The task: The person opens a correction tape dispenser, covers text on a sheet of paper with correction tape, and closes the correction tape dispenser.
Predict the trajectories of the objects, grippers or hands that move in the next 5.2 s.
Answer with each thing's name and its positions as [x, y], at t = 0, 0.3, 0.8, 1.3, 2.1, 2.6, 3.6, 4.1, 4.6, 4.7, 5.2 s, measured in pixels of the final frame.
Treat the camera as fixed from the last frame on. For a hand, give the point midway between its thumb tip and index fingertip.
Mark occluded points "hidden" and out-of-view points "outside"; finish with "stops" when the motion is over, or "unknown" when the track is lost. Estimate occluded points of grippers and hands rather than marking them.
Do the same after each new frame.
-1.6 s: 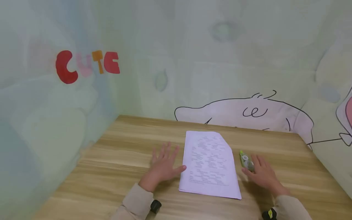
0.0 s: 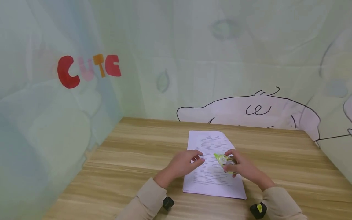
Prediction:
green correction tape dispenser: [224, 161] [219, 165] [215, 164] [214, 163] [214, 162] [220, 165] [211, 167] [208, 168] [205, 170] stops
white printed sheet of paper: [212, 162] [212, 162] [212, 162] [212, 162] [212, 162] [212, 157] [212, 153] stops
left hand: [197, 158] [202, 159] [200, 162] [198, 164] [199, 169] [191, 176] [194, 171] stops
right hand: [215, 160] [208, 163] [205, 163] [205, 162] [206, 162] [211, 163] [203, 166] [201, 166] [197, 168] stops

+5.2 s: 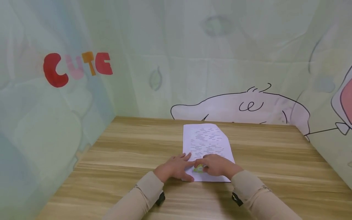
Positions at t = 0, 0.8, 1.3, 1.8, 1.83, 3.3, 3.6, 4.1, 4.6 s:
green correction tape dispenser: [200, 167] [199, 168] [200, 168] [201, 168] [202, 168] [206, 168] [207, 167] [213, 164] [214, 166]
right hand: [193, 167] [193, 167] [194, 167] [195, 167] [196, 167] [200, 167] [201, 166] [206, 164] [206, 166]

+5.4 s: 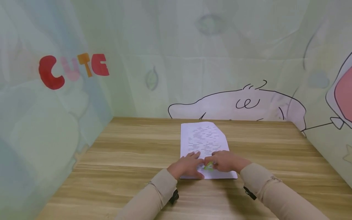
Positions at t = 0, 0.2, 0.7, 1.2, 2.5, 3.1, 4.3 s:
green correction tape dispenser: [210, 166] [210, 166] [210, 165] [211, 165] [215, 166] [219, 162] [219, 166]
right hand: [203, 165] [203, 165] [204, 165] [204, 165] [208, 165] [212, 161] [211, 166]

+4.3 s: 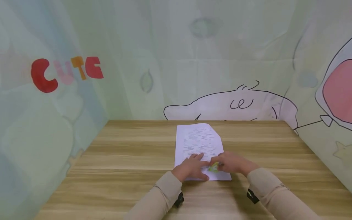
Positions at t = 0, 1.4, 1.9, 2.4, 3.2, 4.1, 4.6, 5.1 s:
green correction tape dispenser: [215, 166] [213, 168] [216, 167] [217, 167] [220, 168] [227, 159] [225, 161] [208, 165]
left hand: [203, 170] [202, 170] [203, 171] [204, 170] [204, 170] [203, 169] [195, 167] [183, 168]
right hand: [207, 166] [206, 167] [209, 167] [210, 167] [213, 168] [218, 158] [215, 161] [199, 165]

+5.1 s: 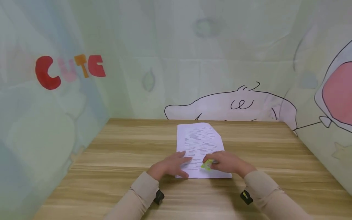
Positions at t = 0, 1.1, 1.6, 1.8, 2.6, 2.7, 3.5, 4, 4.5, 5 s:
green correction tape dispenser: [208, 164] [195, 166] stops
right hand: [200, 163] [188, 165] stops

